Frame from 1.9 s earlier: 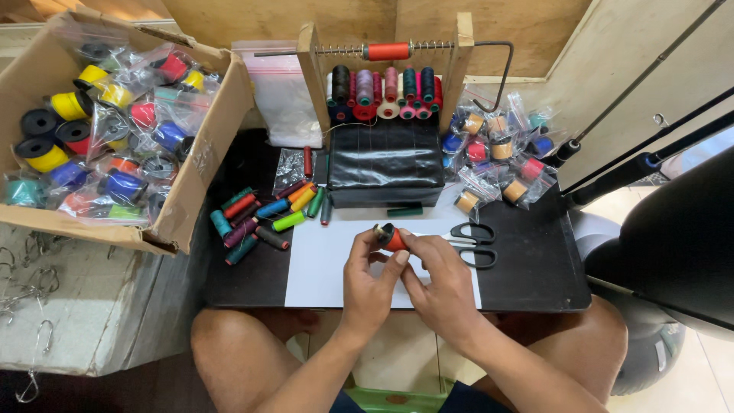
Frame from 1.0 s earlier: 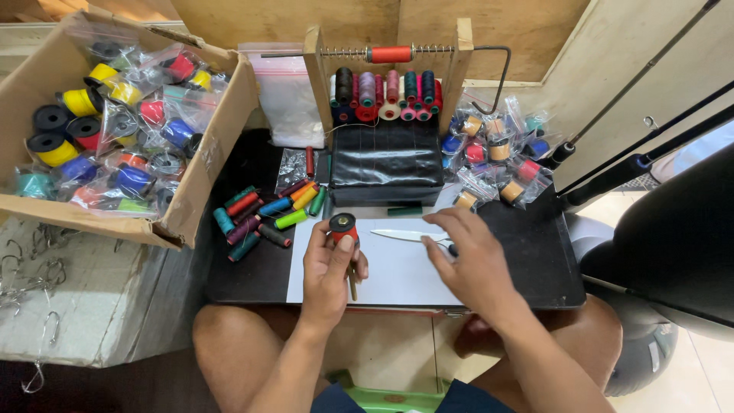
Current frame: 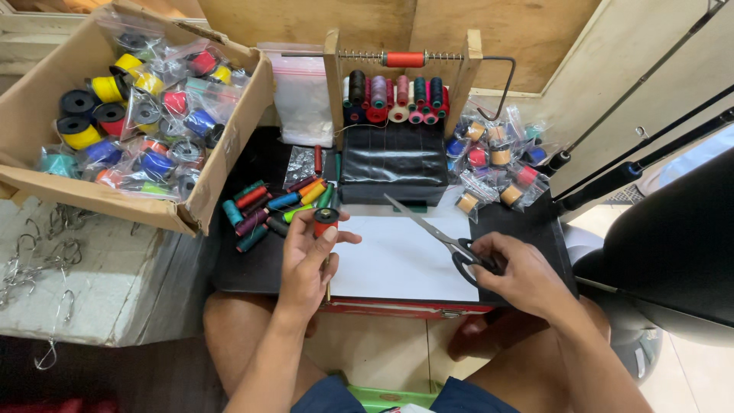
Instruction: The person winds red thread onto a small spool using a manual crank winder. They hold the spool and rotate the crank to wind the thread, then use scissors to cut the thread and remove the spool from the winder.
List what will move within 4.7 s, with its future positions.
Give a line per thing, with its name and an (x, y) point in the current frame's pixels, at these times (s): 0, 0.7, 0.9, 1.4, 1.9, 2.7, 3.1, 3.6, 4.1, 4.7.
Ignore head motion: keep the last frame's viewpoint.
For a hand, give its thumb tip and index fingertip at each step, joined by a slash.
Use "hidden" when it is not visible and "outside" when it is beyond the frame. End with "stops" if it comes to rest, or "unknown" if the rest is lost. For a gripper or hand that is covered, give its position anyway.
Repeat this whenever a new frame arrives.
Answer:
small black spool of red thread: (326, 223) (346, 217) (352, 217) (342, 182) (337, 205) (404, 200) (417, 211) (416, 211) (421, 217) (429, 218)
thin brass rod: (328, 281) (354, 270) (359, 273) (341, 235) (338, 248) hidden hidden (392, 228) (396, 238) (402, 222)
black-handled scissors: (445, 240) (409, 276) (411, 264) (444, 220) (420, 228) (446, 212) stops
left hand: (333, 227)/(330, 217) (353, 229)/(346, 208) (358, 229)/(354, 211) (345, 189)/(345, 175) (329, 205)/(347, 199) (407, 207)/(414, 196) (410, 206)/(424, 219) (407, 194)/(427, 222) (410, 202)/(422, 232) (425, 224)/(424, 208)
right hand: (473, 274)/(473, 253) (430, 303)/(410, 316) (422, 287)/(415, 302) (466, 251)/(473, 222) (450, 247)/(454, 219) (397, 224)/(401, 178) (411, 223)/(416, 194) (417, 219)/(420, 197) (418, 228)/(416, 198) (424, 225)/(418, 207)

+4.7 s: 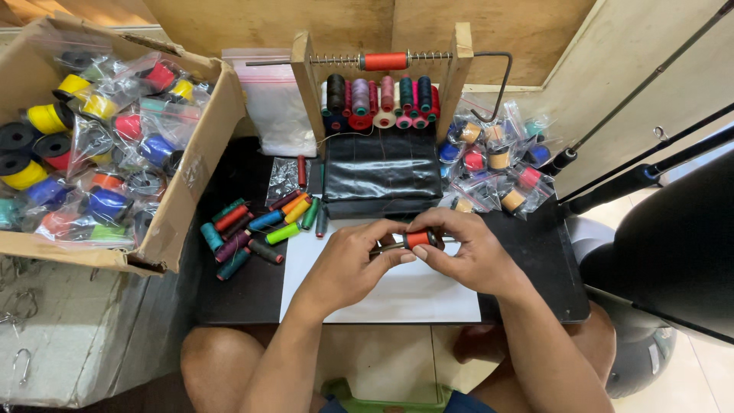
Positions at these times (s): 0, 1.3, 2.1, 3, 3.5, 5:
right hand: (415, 247)/(408, 226) (412, 247)/(406, 223) (411, 244)/(407, 224) (410, 238)/(409, 221) (415, 226)/(413, 219) (408, 235)/(409, 222)

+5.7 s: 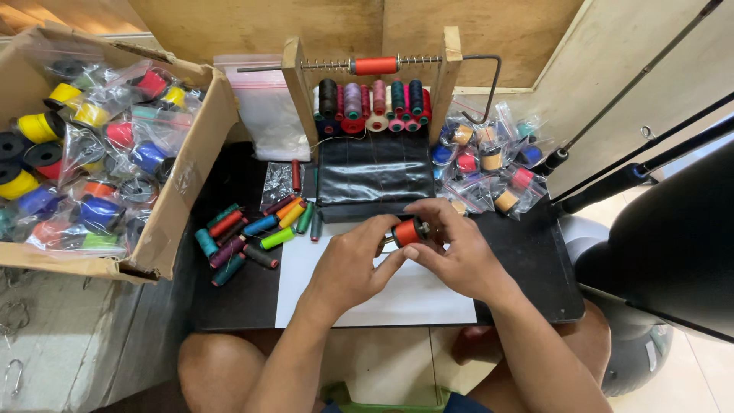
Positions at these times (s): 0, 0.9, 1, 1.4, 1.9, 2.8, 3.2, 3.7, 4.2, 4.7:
small black spool of red thread: (407, 232) (395, 235) (395, 235) (388, 231) (309, 197) (258, 176) (262, 184) (263, 189) (253, 260) (325, 262)
thin brass rod: (388, 240) (419, 223) (419, 222) (418, 219) (479, 167) (377, 171) (372, 172) (349, 175) (362, 182) (362, 182)
left hand: (412, 251)/(402, 222) (399, 250)/(388, 231) (398, 249)/(387, 232) (392, 244)/(379, 229) (311, 209)/(314, 198) (260, 192)/(257, 175) (270, 196)/(247, 172) (274, 202)/(254, 177) (231, 275)/(265, 258) (326, 281)/(318, 250)
right hand: (403, 245)/(407, 207) (447, 211)/(442, 207) (447, 210)/(442, 207) (468, 199)/(463, 197) (552, 165)/(548, 165) (428, 190)/(423, 174) (426, 188)/(426, 168) (367, 187)/(359, 168) (306, 177)/(297, 168) (289, 183)/(288, 182)

